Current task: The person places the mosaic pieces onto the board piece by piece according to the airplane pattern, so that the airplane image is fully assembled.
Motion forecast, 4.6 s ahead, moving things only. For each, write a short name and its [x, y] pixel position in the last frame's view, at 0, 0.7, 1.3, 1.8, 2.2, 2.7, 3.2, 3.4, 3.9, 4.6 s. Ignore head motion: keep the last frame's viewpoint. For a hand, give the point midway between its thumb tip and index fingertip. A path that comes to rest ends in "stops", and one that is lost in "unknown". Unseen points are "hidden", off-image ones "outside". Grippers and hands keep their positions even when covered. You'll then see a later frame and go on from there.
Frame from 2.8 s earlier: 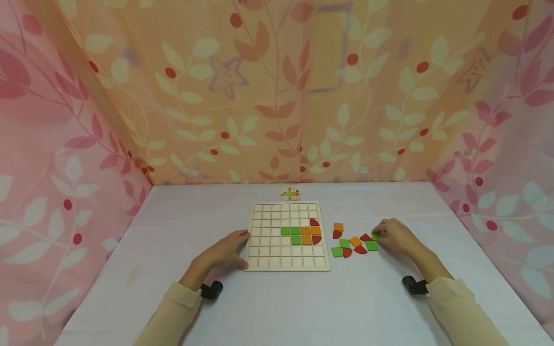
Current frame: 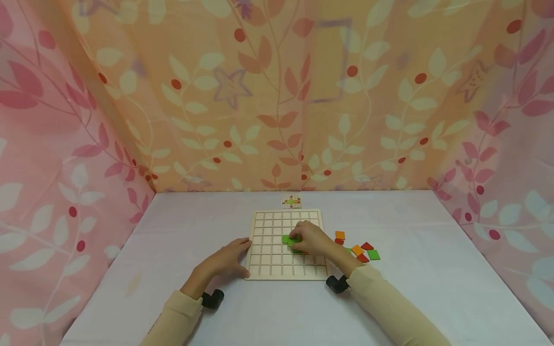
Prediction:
right hand: [289, 246] [284, 251] [292, 249] [311, 246] [331, 246] [355, 250] [369, 257] stops

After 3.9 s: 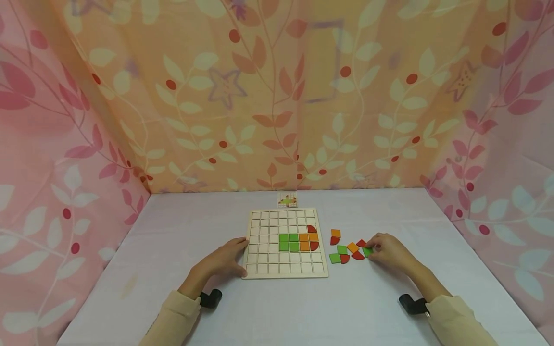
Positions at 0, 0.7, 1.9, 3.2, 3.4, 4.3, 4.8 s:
green square tile: [368, 252] [368, 252] [348, 238] [306, 224] [301, 225] [281, 230] [273, 234]
right hand: [367, 255] [368, 257] [346, 241] [304, 227] [299, 228] [277, 233] [270, 237]

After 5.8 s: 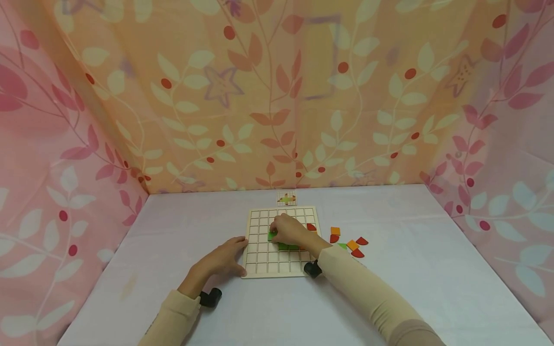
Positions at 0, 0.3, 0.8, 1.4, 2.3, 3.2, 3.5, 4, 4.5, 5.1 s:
green square tile: [334, 256] [334, 256] [334, 256] [334, 256] [334, 255] [335, 256] [335, 256] [334, 255] [321, 246] [294, 240]
right hand: [270, 239] [270, 240] [272, 234] [298, 236] [331, 260] [333, 262] [333, 262] [331, 259] [318, 249] [293, 243]

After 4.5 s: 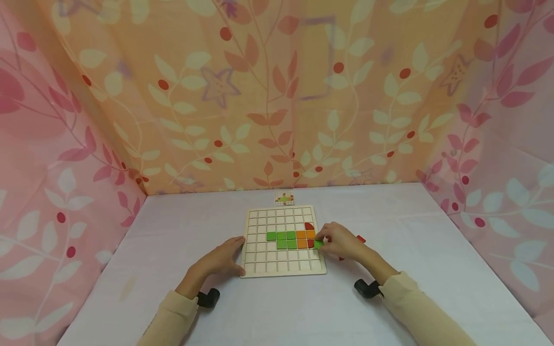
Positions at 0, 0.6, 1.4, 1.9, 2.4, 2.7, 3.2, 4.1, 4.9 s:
green square tile: [319, 245] [292, 239] [275, 242] stops
right hand: [316, 248] [291, 242] [271, 246] [269, 247] [269, 248] [269, 249] [273, 244] [317, 240] [339, 249]

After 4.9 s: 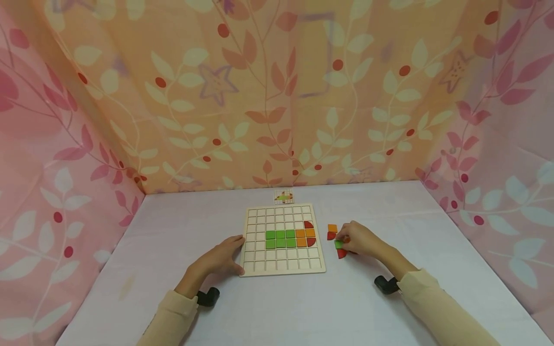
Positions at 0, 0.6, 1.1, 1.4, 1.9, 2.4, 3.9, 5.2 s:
green square tile: [339, 245] [338, 244] [338, 244] [339, 244] [339, 244] [332, 238] [278, 235] [261, 244]
right hand: [338, 247] [338, 247] [338, 247] [338, 247] [337, 248] [330, 242] [273, 236] [258, 247]

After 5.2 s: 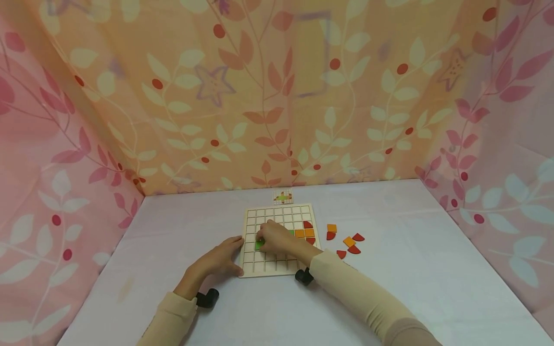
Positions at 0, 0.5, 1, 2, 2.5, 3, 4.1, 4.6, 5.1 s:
right hand: [257, 248] [256, 244] [268, 238] [317, 236] [335, 234] [348, 235] [357, 240] stops

